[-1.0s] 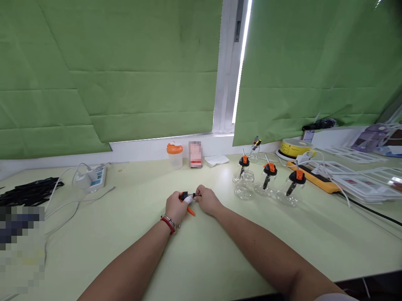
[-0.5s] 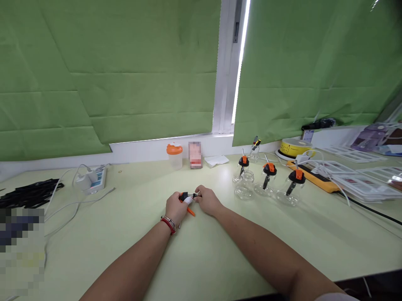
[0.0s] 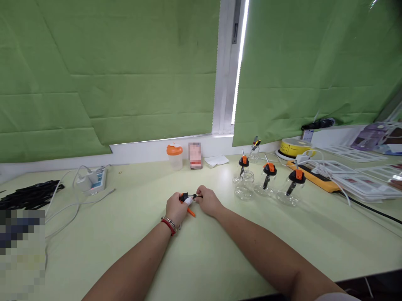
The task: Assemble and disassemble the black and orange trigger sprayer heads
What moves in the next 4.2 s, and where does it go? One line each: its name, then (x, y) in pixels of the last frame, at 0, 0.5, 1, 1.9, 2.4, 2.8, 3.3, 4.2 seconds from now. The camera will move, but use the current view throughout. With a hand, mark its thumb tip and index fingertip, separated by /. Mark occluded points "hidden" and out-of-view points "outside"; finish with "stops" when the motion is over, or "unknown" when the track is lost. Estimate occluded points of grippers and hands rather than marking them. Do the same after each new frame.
black sprayer head with metal nozzle: (184, 197) (180, 196) (167, 193) stops
orange trigger lever: (191, 212) (185, 211) (175, 205) (170, 201) stops
black pump tube: (198, 196) (200, 195) (216, 189) (221, 188) (222, 186) (221, 190) (220, 186) (210, 200)
left hand: (191, 197)/(186, 199) (186, 196)/(181, 197) (172, 193)/(164, 188) (211, 204)/(214, 206) (200, 198)/(205, 195) (209, 203)/(213, 200) (188, 189)/(195, 185) (129, 180)/(127, 179)
right hand: (197, 198)/(196, 194) (199, 197)/(200, 196) (213, 192)/(213, 193) (219, 188)/(220, 189) (225, 189)/(220, 186) (223, 191)/(218, 191) (221, 187)/(218, 188) (211, 201)/(211, 202)

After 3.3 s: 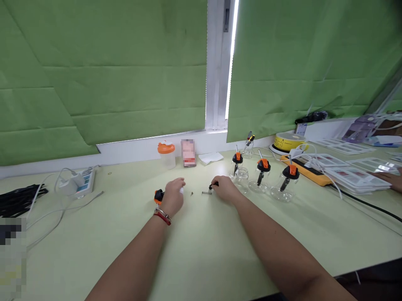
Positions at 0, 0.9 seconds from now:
black pump tube: (214, 185) (203, 199)
left hand: (179, 190)/(187, 185) (118, 182)/(116, 181)
right hand: (214, 186)/(212, 186) (204, 201)/(204, 202)

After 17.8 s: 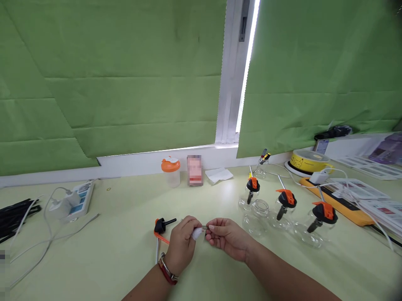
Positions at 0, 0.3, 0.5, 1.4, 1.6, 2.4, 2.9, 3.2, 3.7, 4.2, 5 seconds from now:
black sprayer head with metal nozzle: (160, 226) (160, 226) (160, 226) (160, 226) (160, 226) (160, 226) (162, 226) (162, 227) (164, 227) (185, 236) (185, 260)
orange trigger lever: (161, 238) (161, 238) (161, 238) (161, 238) (161, 238) (161, 238) (162, 253) (165, 250) (170, 244) (176, 239) (174, 267)
black pump tube: (215, 236) (215, 236) (215, 236) (215, 236) (217, 230) (216, 226) (216, 227) (216, 228) (215, 225) (211, 227) (216, 229)
small metal spring: (205, 227) (205, 227) (207, 220) (213, 225) (214, 225) (218, 223) (214, 220) stops
thin metal piston rod: hidden hidden hidden hidden hidden hidden (173, 221) (173, 225) (175, 227) (194, 244) (186, 240)
left hand: (196, 228)/(203, 230) (196, 227)/(204, 227) (195, 225)/(202, 224) (206, 237)/(216, 238) (209, 234)/(216, 235) (193, 226)/(195, 217) (163, 232)/(160, 230) (162, 234)/(161, 230) (164, 234)/(165, 228) (182, 242)/(189, 235) (182, 269)/(189, 265)
right hand: (210, 226)/(210, 226) (209, 226)/(209, 227) (211, 222)/(214, 222) (220, 226)/(218, 226) (218, 223)/(216, 225) (214, 230)/(211, 225) (214, 230)/(212, 226) (214, 233)/(211, 226) (213, 230)/(210, 222) (208, 234)/(202, 223) (189, 260)/(198, 272)

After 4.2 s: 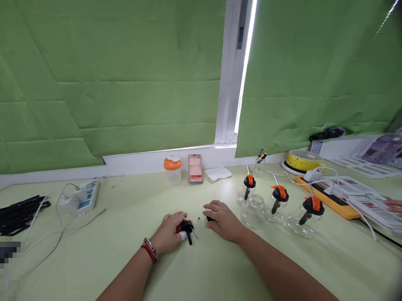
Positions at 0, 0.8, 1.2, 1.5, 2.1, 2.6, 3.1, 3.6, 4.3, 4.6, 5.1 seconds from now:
black sprayer head with metal nozzle: (187, 227) (187, 245) (186, 272) (174, 244) (187, 221) (203, 205) (145, 215) (147, 218) (145, 219) stops
orange trigger lever: (178, 229) (178, 251) (193, 267) (163, 249) (169, 237) (173, 239) (171, 227) stops
thin metal piston rod: (195, 235) (188, 230) (196, 239) (184, 220) (186, 220) stops
clear bottle with black and orange sprayer: (247, 191) (247, 191) (247, 191) (247, 191) (247, 191) (247, 191) (247, 191) (247, 191) (245, 184) (210, 271) (172, 274)
left hand: (184, 232)/(190, 227) (185, 253)/(191, 250) (179, 279)/(193, 274) (172, 256)/(177, 251) (176, 236)/(178, 236) (174, 215)/(173, 215) (154, 214)/(149, 212) (152, 217)/(146, 210) (169, 226)/(165, 210) (213, 280)/(210, 228) (178, 253)/(185, 237)
right hand: (208, 226)/(202, 215) (191, 247)/(199, 257) (193, 226)/(198, 231) (190, 229)/(190, 234) (190, 224)/(189, 226) (207, 206)/(203, 207) (234, 200)/(232, 193) (253, 197)/(253, 192) (240, 185)/(242, 177) (206, 278)/(202, 252) (205, 224)/(209, 239)

